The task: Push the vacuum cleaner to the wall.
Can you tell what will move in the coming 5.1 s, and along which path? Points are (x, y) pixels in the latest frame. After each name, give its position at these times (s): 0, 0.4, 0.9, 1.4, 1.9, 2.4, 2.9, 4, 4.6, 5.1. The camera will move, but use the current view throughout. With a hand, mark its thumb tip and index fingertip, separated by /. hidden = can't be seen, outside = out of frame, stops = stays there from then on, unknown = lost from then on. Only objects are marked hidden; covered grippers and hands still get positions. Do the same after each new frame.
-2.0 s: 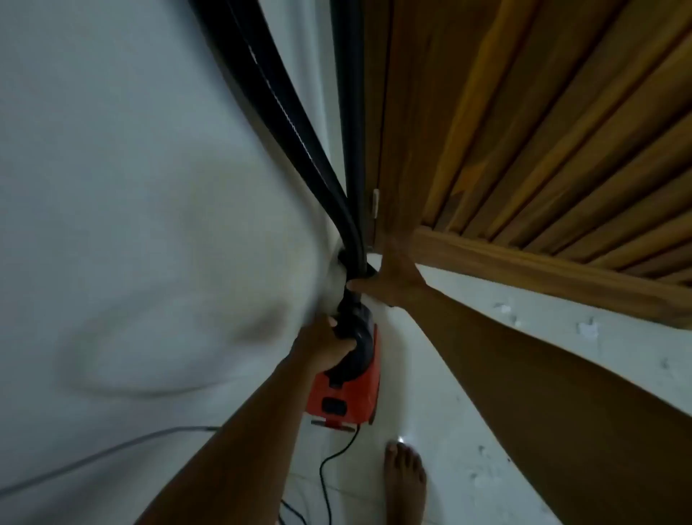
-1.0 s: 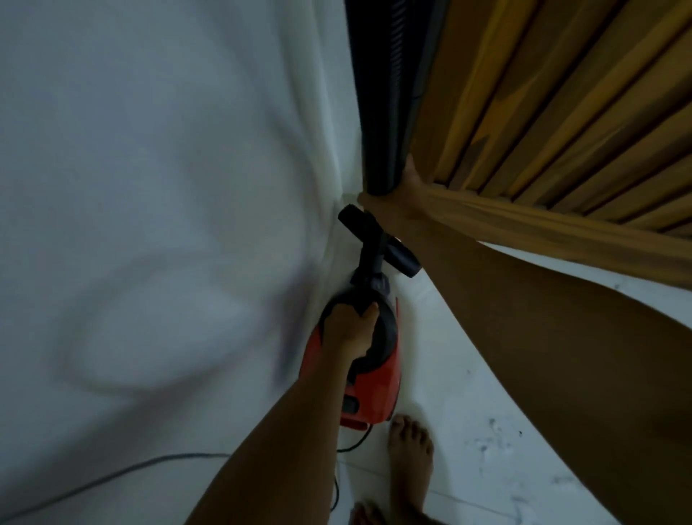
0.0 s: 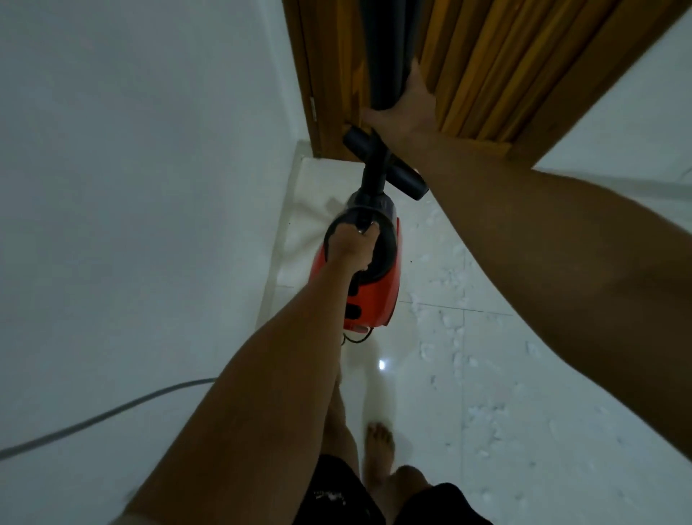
red and black vacuum cleaner canister: (362, 264) (374, 383) outside outside outside outside outside outside outside outside
black vacuum wand with hose and floor nozzle: (394, 92) (419, 221) (439, 433) outside outside outside outside outside outside outside
left hand: (374, 225)/(367, 241) (388, 347)/(384, 368) (403, 524)/outside outside outside outside outside outside outside outside
right hand: (363, 121)/(411, 70) (386, 255)/(423, 204) (407, 459)/(436, 413) outside outside outside outside outside outside outside

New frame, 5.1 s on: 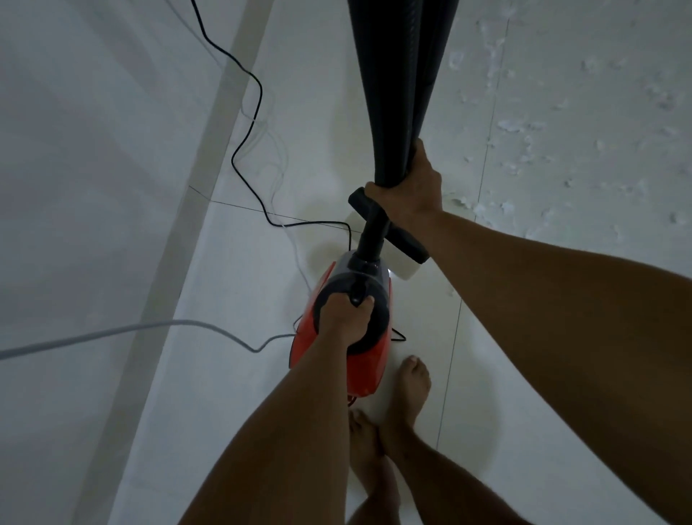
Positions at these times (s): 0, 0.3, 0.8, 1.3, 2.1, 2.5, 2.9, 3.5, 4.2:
red and black vacuum cleaner canister: (348, 325) (351, 309) (359, 277) (360, 271) (363, 271) (359, 280) stops
black vacuum wand with hose and floor nozzle: (402, 157) (396, 153) (403, 125) (408, 118) (412, 124) (416, 146) (424, 141) (426, 130) (445, 73)
left hand: (369, 297)/(362, 306) (370, 281)/(365, 289) (376, 250)/(370, 261) (373, 236)/(369, 248) (376, 231)/(364, 235) (365, 253)/(349, 235) (352, 315)/(342, 241) (346, 310)/(344, 236) (365, 233)/(346, 159)
right hand: (369, 186)/(395, 153) (370, 181)/(392, 150) (375, 149)/(399, 119) (368, 147)/(400, 124) (399, 143)/(407, 135) (408, 161)/(423, 144) (407, 174)/(415, 164) (407, 161)/(414, 150) (417, 144)/(422, 133)

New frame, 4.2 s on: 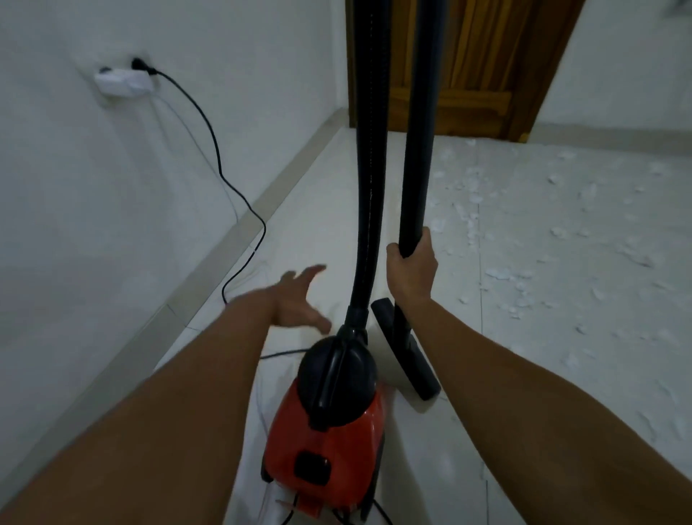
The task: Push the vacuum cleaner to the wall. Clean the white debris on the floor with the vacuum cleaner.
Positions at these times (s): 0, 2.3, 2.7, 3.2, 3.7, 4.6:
black vacuum wand with hose and floor nozzle: (415, 184) outside outside outside outside (449, 87)
left hand: (336, 336)/(324, 262) outside outside outside outside (446, 111)/(426, 131)
right hand: (396, 247)/(401, 238) outside unknown

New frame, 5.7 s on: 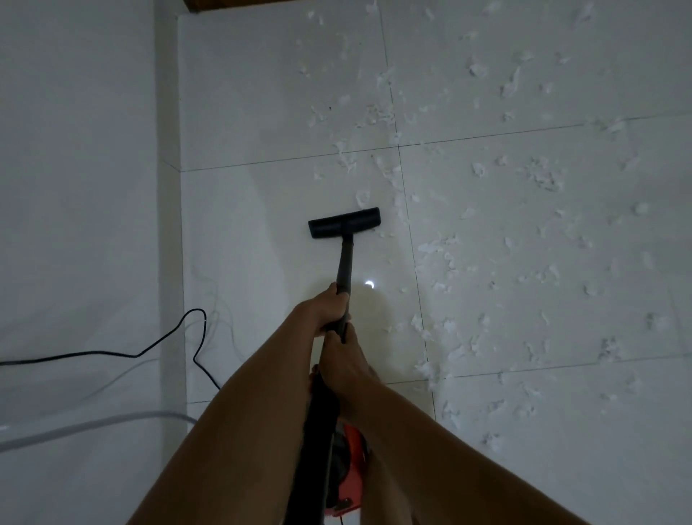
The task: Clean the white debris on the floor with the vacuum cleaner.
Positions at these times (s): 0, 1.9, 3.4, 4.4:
black vacuum wand with hose and floor nozzle: (343, 290) (308, 172) (294, 124) (306, 116)
left hand: (345, 295)/(343, 288) (318, 189)/(309, 186) (303, 145)/(295, 140) (315, 139)/(304, 132)
right hand: (329, 335)/(336, 315) (298, 176)/(298, 172) (279, 129)/(278, 124) (296, 129)/(297, 122)

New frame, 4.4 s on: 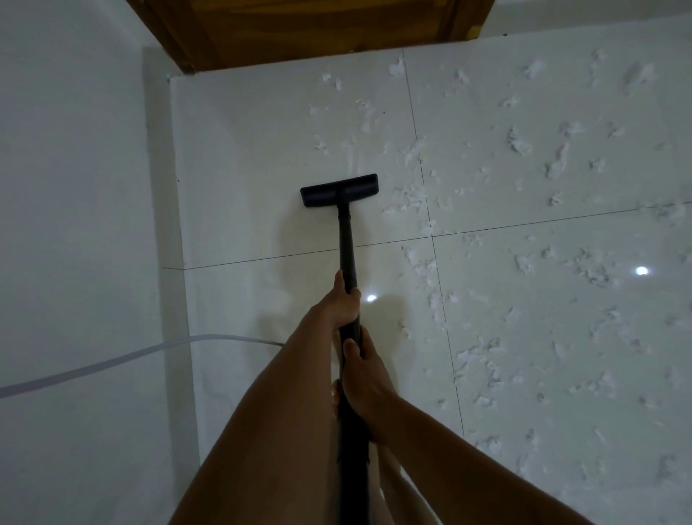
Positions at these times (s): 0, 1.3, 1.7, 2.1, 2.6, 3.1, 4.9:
black vacuum wand with hose and floor nozzle: (349, 279) (322, 176) (325, 165) (326, 144) (325, 115) (331, 103) hidden
left hand: (355, 290)/(338, 270) (331, 196)/(316, 181) (331, 170)/(317, 157) (333, 147)/(318, 136) (333, 133)/(319, 123) (340, 125)/(325, 116) unknown
right hand: (349, 339)/(347, 319) (319, 203)/(320, 201) unknown

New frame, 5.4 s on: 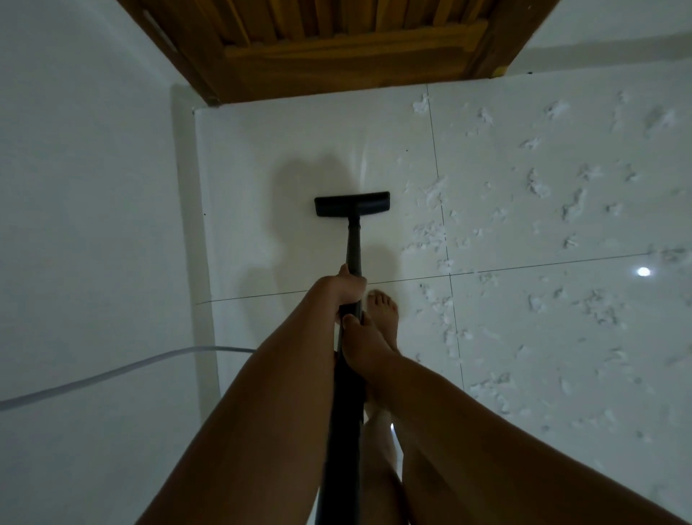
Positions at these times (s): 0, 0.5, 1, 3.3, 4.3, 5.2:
black vacuum wand with hose and floor nozzle: (354, 271) (352, 200) (347, 181) outside outside outside
left hand: (361, 280)/(351, 271) (358, 214)/(347, 206) (355, 195)/(345, 189) outside/(391, 500) outside outside
right hand: (368, 307)/(373, 296) (355, 233)/(355, 226) (349, 210)/(351, 207) outside outside outside

